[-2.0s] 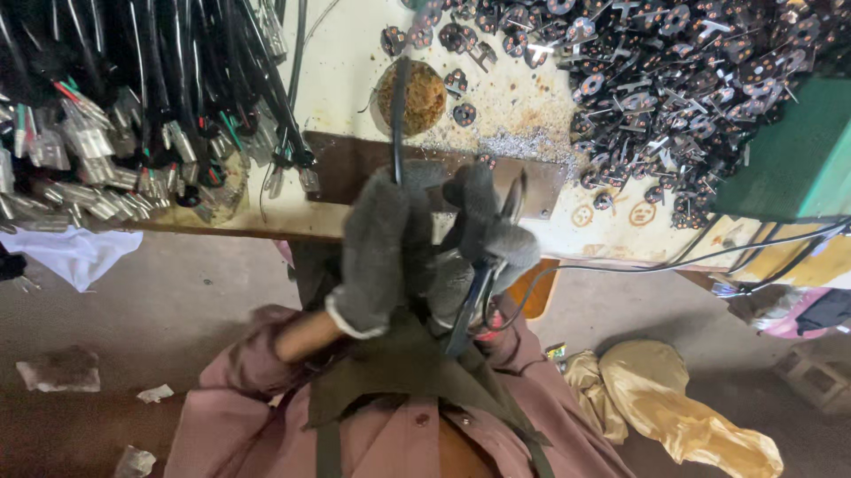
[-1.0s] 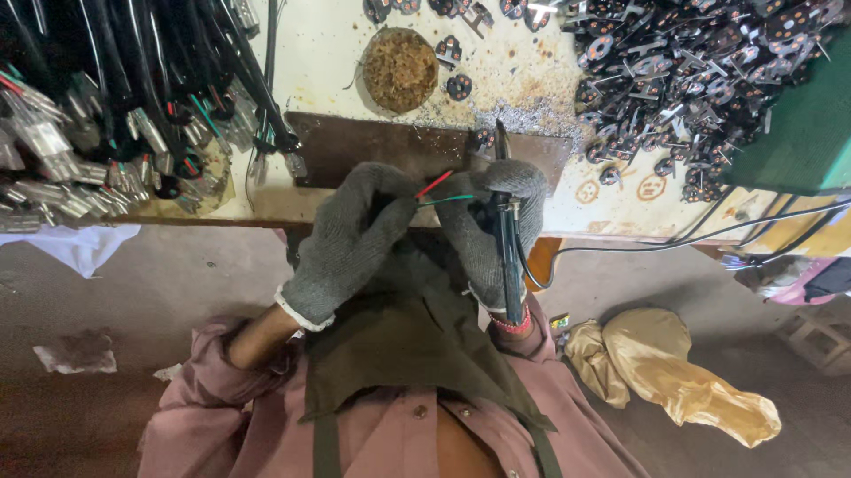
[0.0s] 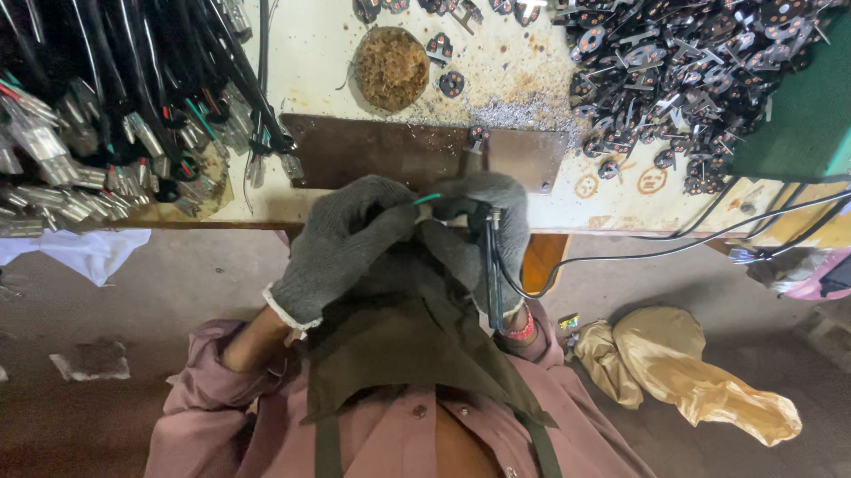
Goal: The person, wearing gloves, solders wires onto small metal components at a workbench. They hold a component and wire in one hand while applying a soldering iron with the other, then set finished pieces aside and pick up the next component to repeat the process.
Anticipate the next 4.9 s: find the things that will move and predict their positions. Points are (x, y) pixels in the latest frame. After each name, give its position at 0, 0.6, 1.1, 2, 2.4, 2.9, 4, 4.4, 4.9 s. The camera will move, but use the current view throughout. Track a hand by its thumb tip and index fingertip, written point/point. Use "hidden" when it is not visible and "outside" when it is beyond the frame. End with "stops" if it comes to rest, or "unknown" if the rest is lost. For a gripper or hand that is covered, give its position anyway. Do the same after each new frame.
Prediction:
soldering iron: (491, 239) (511, 236) (512, 225) (479, 214) (490, 247) (475, 246) (484, 245) stops
black cable with red and green wires: (399, 208) (413, 218) (403, 210) (389, 182) (301, 232) stops
round black component with metal tab: (476, 137) (476, 137) (476, 137) (426, 160) stops
left hand: (405, 214)/(407, 210) (413, 219)/(418, 213) (420, 206)/(413, 198) (408, 180)/(404, 163) (420, 182)/(415, 165) (424, 181)/(420, 170) (426, 186)/(419, 176) (425, 187)/(421, 172) (425, 183)/(421, 168)
right hand: (426, 223)/(441, 200) (451, 226)/(491, 186) (459, 200)/(493, 179) (441, 190)/(472, 166) (470, 244)/(479, 218) (450, 217)/(460, 209) (455, 227)/(464, 210) stops

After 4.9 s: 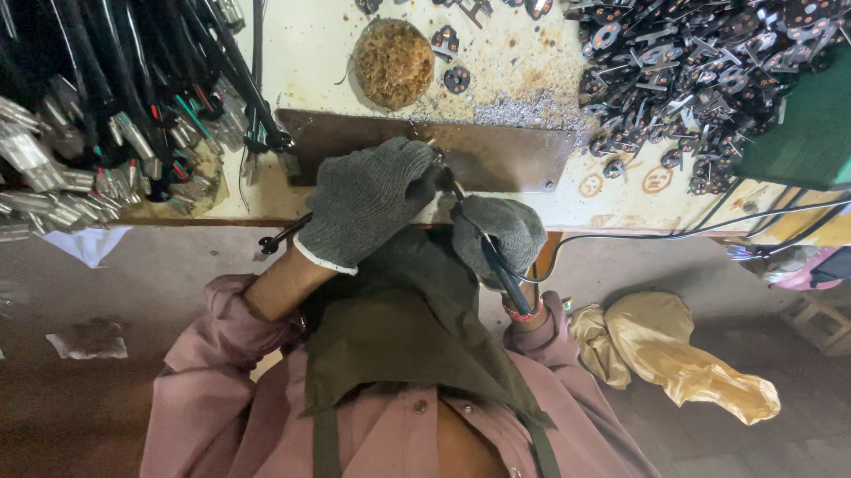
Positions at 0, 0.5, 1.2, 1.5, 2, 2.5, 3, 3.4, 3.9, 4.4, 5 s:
soldering iron: (484, 242) (487, 237) (526, 223) (572, 261) (551, 245) (503, 201) (517, 218) (468, 235) (488, 229) (498, 226) (508, 220)
black cable with red and green wires: (300, 224) (301, 224) (300, 225) (300, 223) (305, 220) (307, 219) (306, 224) (304, 240) (422, 185) (414, 193) (428, 195)
left hand: (427, 178)/(423, 163) (427, 178)/(424, 159) (428, 174)/(424, 162) (425, 175)/(420, 167) (431, 180)/(424, 173) (435, 189)/(426, 177) (435, 176)/(417, 173) (429, 170)/(417, 167) (417, 206)/(429, 177) (421, 204)/(418, 193) (423, 209)/(423, 198)
right hand: (456, 220)/(469, 204) (458, 219)/(466, 204) (502, 213)/(495, 199) (545, 221)/(539, 207) (518, 215)/(514, 213) (468, 174)/(495, 158) (458, 183)/(477, 173) (432, 214)/(451, 201) (438, 203)/(446, 189) (447, 199)/(470, 183) (459, 199)/(497, 175)

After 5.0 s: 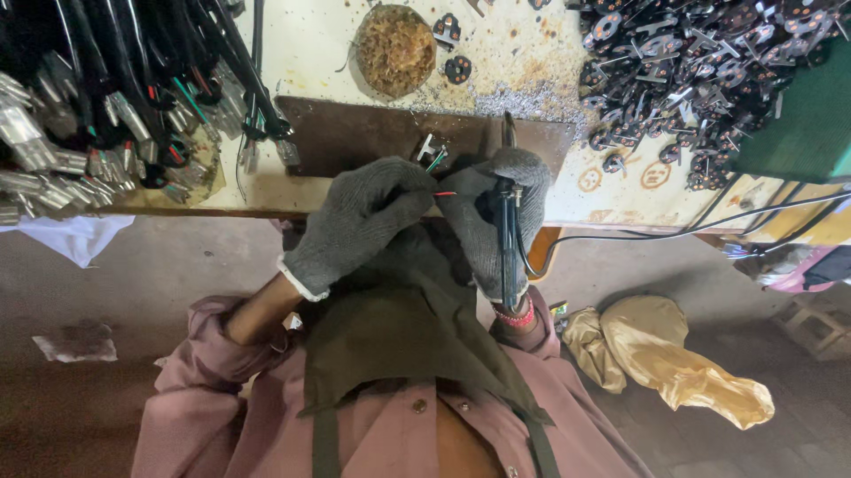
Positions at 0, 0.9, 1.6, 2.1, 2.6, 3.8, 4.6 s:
soldering iron: (508, 215) (511, 214) (480, 209) (475, 205) (493, 202) (480, 238) (486, 233)
black cable with red and green wires: (428, 189) (368, 40) (426, 179) (283, 213) stops
round black component with metal tab: (431, 153) outside (430, 161) (431, 162) (432, 164) stops
left hand: (423, 201)/(424, 191) (356, 51)/(348, 49) (416, 181)/(415, 163) (418, 172)/(414, 156) (419, 172)/(413, 157) (422, 186)/(417, 161) (420, 188)/(420, 166)
right hand: (459, 193)/(496, 170) (469, 181)/(495, 171) (443, 175)/(453, 153) (434, 186)/(448, 159) (455, 195)/(470, 164) (453, 222)/(465, 201) (453, 221)/(466, 202)

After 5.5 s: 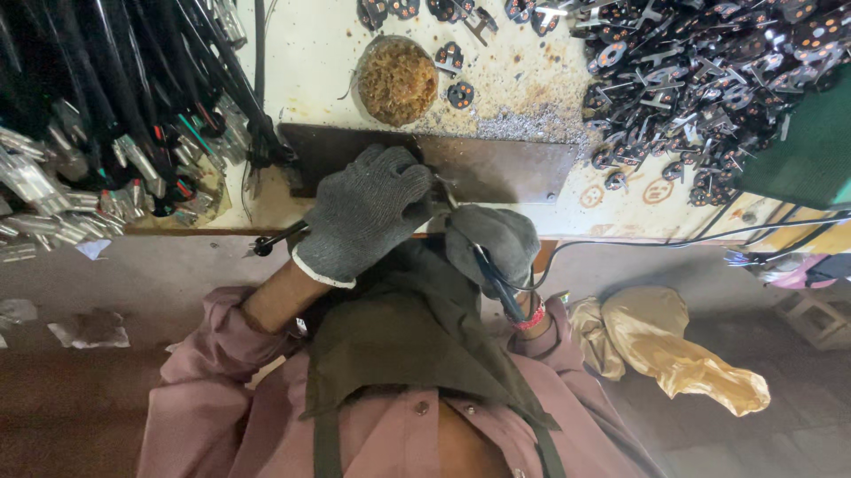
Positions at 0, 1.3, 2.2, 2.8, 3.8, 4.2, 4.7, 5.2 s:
soldering iron: (481, 255) (531, 235) (472, 212) (551, 225) (494, 235) (506, 226) (514, 237) (508, 237)
black cable with red and green wires: (294, 230) (271, 231) (300, 227) hidden hidden hidden hidden hidden
round black component with metal tab: (435, 187) (406, 167) hidden hidden hidden hidden hidden hidden
round black component with metal tab: hidden (498, 176) (487, 154) stops
left hand: (425, 206)/(420, 185) (393, 174)/(387, 178) (434, 206)/(430, 185) (504, 181)/(516, 145) (419, 238)/(419, 218) (409, 224)/(409, 209) (410, 227)/(412, 218) (407, 218)/(406, 203)
right hand: (459, 234)/(473, 221) (500, 196)/(524, 179) (455, 216)/(446, 197) (537, 183)/(548, 178) (497, 191)/(501, 188) (470, 198)/(495, 176) (461, 211)/(504, 184) (458, 215)/(500, 189)

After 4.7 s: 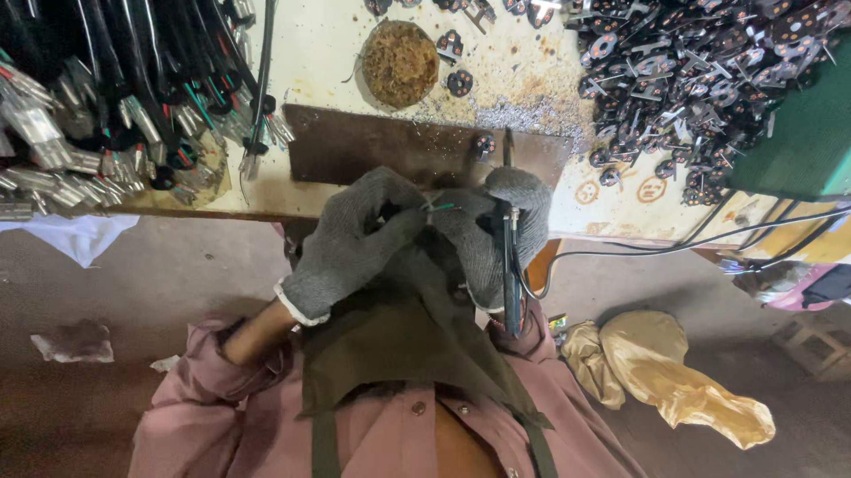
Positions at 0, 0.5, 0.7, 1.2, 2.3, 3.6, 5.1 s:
soldering iron: (511, 232) (504, 229) (492, 237) (511, 228) (506, 238) (480, 244) (479, 237)
black cable with red and green wires: (425, 208) (414, 200) (417, 203) (434, 215) (273, 224) (280, 221) (280, 222)
round black component with metal tab: (484, 143) (484, 143) (484, 143) (484, 143) (424, 158) stops
left hand: (408, 217)/(410, 208) (405, 206)/(405, 193) (409, 212)/(412, 200) (428, 218)/(431, 207) (409, 181)/(405, 168) (420, 172)/(414, 167) (420, 178)/(413, 172)
right hand: (459, 206)/(501, 179) (455, 209)/(497, 180) (447, 215)/(484, 186) (475, 201)/(510, 184) (477, 216)/(482, 189) (453, 233)/(462, 209) (457, 222)/(460, 210)

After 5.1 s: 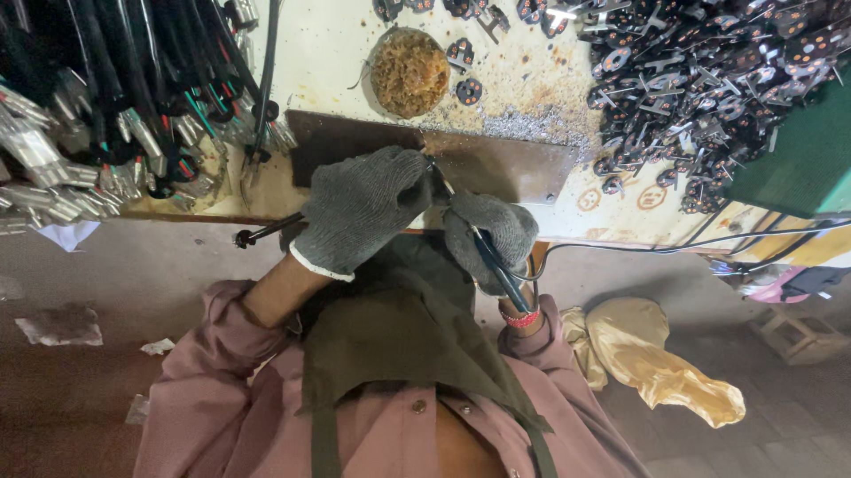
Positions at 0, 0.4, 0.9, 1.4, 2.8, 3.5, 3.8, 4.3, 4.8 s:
soldering iron: (480, 239) (591, 284) (496, 243) (486, 237) (509, 226) (506, 227) (520, 231) (496, 229) (479, 229)
black cable with red and green wires: (282, 224) (274, 225) (291, 218) (300, 236) (430, 188) (429, 191) (408, 170) (402, 185) (432, 180)
round black component with metal tab: (428, 159) (425, 168) (439, 172) (445, 163) (443, 162) (437, 162) (406, 138) (395, 146) (433, 170)
left hand: (423, 180)/(416, 175) (419, 186)/(422, 174) (437, 195)/(431, 178) (437, 189)/(423, 171) (424, 197)/(423, 181) (423, 205)/(423, 193) (405, 178)/(403, 164) (393, 193)/(392, 183) (422, 186)/(422, 170)
right hand: (459, 224)/(462, 211) (536, 226)/(543, 218) (483, 201)/(479, 196) (460, 225)/(476, 199) (461, 214)/(498, 182) (453, 202)/(489, 177) (466, 198)/(507, 186) (453, 197)/(479, 183) (448, 192)/(463, 176)

